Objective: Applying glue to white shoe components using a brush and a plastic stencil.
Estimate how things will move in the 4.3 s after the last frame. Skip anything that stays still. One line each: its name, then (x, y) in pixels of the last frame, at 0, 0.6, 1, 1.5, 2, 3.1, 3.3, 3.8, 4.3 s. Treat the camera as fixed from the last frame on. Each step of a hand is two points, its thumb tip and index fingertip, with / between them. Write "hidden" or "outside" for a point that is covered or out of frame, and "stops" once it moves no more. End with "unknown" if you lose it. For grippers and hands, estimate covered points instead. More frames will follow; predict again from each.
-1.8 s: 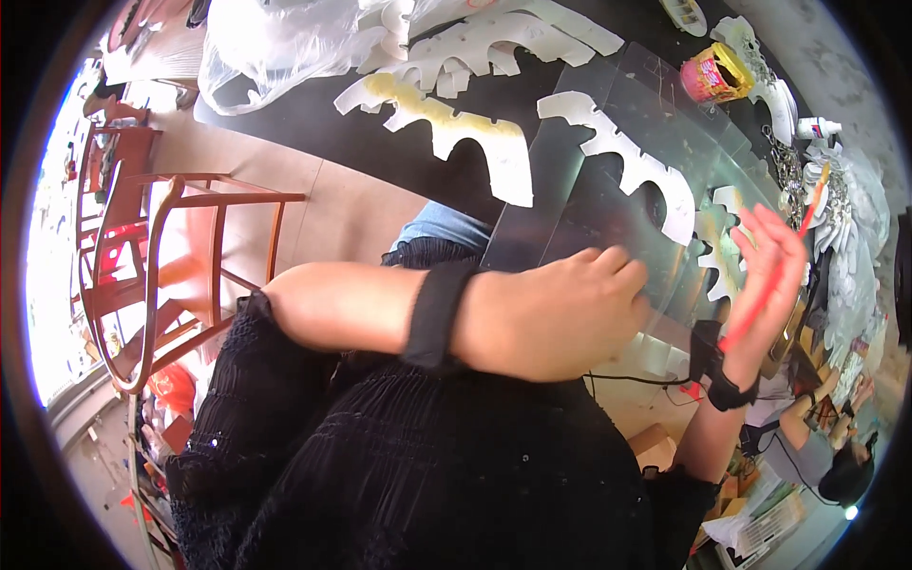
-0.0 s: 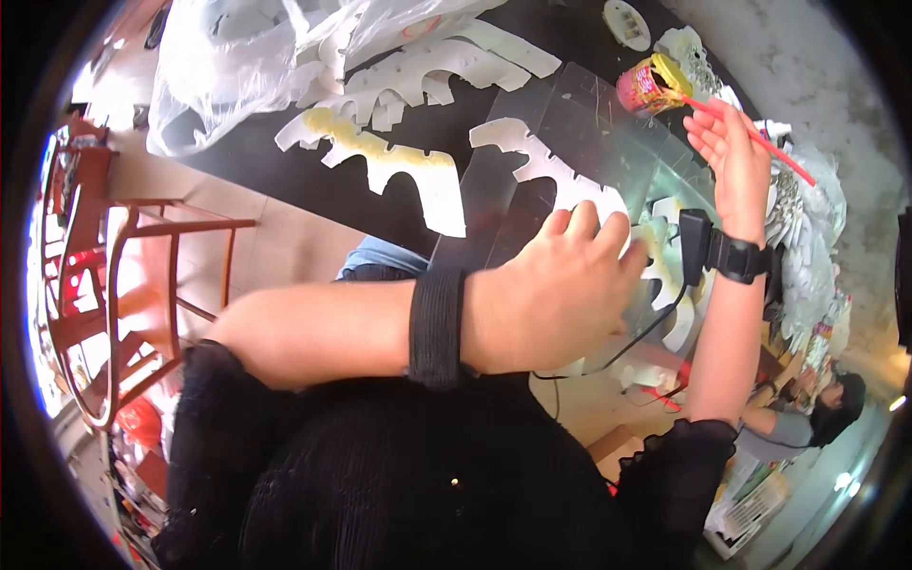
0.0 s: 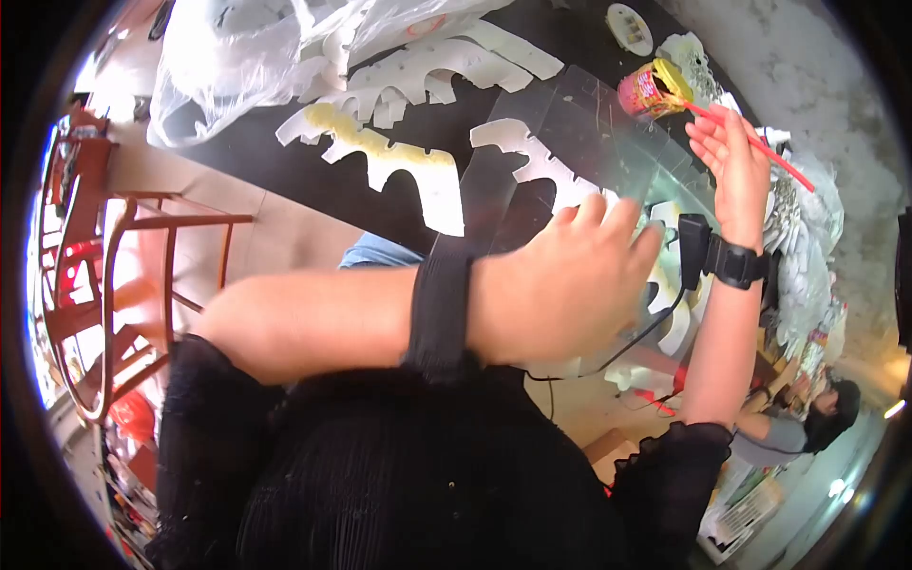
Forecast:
red-handled glue brush: (742, 138) (767, 166) (761, 171) (742, 174) (748, 197) (798, 206) (761, 191) (640, 167) (661, 195)
left hand: (616, 307)/(637, 221) (645, 128)/(624, 54) (651, 126)/(631, 65) (569, 341)/(591, 295) (539, 324)/(562, 278) (517, 257)/(529, 197) (515, 253)/(532, 194) stops
right hand: (731, 108)/(708, 106) (789, 157)/(755, 146) (795, 168)/(763, 163) (764, 198)/(754, 181) (772, 214)/(759, 196) (814, 225)/(802, 201) (788, 224)/(770, 199) (663, 169)/(639, 156) (680, 189)/(655, 180)

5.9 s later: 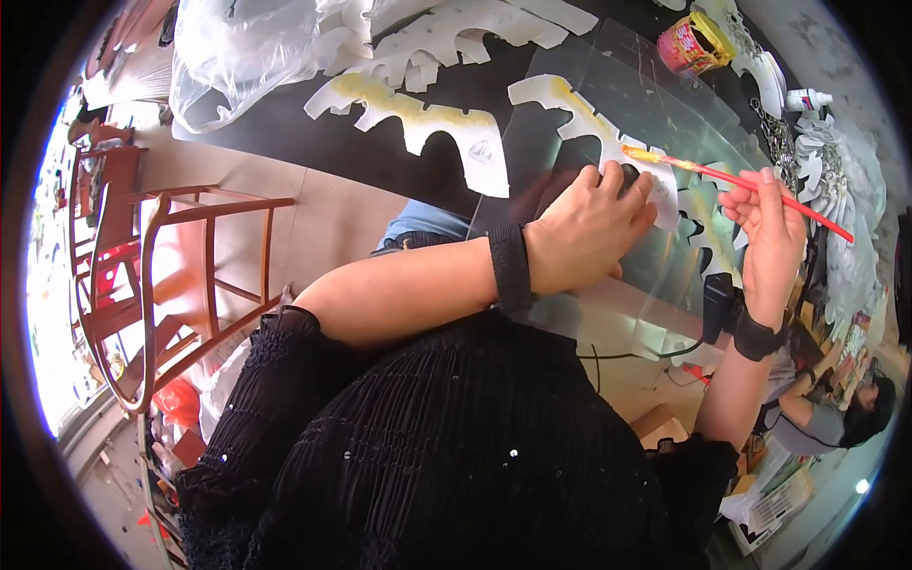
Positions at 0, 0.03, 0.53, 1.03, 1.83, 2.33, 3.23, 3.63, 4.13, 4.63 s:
red-handled glue brush: (741, 182) (741, 182) (745, 222) (746, 231) (751, 236) (747, 234) (736, 224) (724, 235) (728, 235) (732, 236)
right hand: (770, 173)/(743, 174) (770, 175)/(744, 176) (763, 233)/(751, 215) (759, 243)/(747, 225) (764, 242)/(751, 227) (758, 238)/(746, 223) (744, 233)/(734, 216) (727, 247)/(719, 235) (733, 246)/(724, 232) (738, 250)/(729, 235)

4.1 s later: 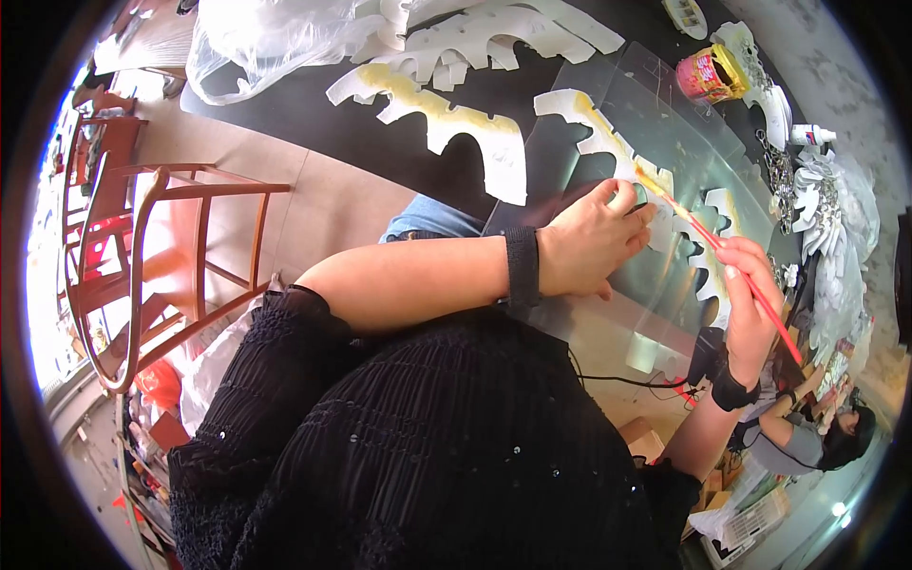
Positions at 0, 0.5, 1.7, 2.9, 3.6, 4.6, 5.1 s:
red-handled glue brush: (727, 256) (731, 257) (727, 248) (745, 264) (748, 238) (720, 222) (722, 234)
left hand: (606, 288)/(644, 228) (604, 289)/(642, 226) (603, 296)/(645, 236) (599, 294)/(643, 235) (602, 293)/(639, 228) (593, 271)/(617, 201) (592, 269)/(616, 200)
right hand: (730, 267)/(723, 254) (735, 271)/(728, 257) (724, 249)/(715, 239) (751, 270)/(743, 258) (758, 253)/(748, 235) (718, 229)/(709, 210) (727, 239)/(718, 222)

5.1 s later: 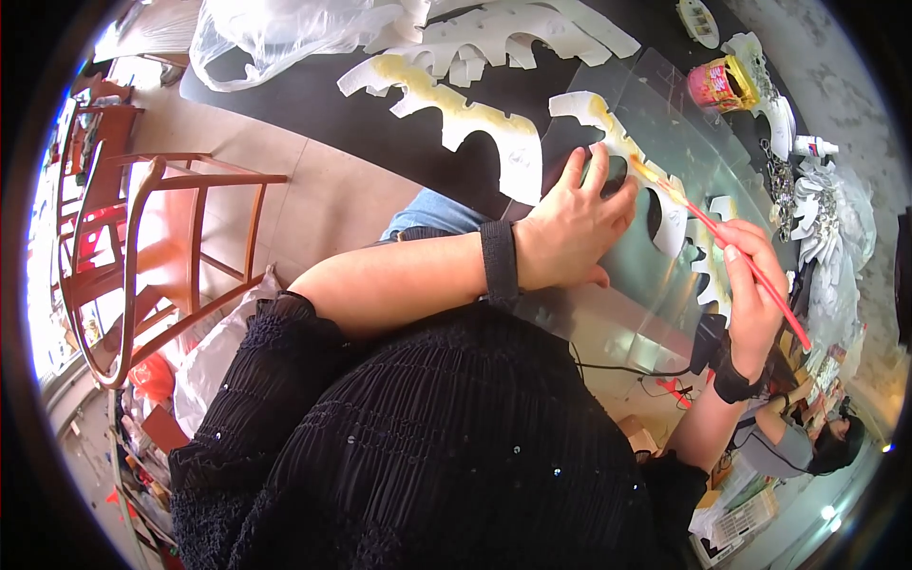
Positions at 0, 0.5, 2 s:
red-handled glue brush: (730, 244) (718, 200) (714, 182)
right hand: (734, 249)/(726, 232) (716, 207)/(708, 190) (710, 189)/(700, 172)

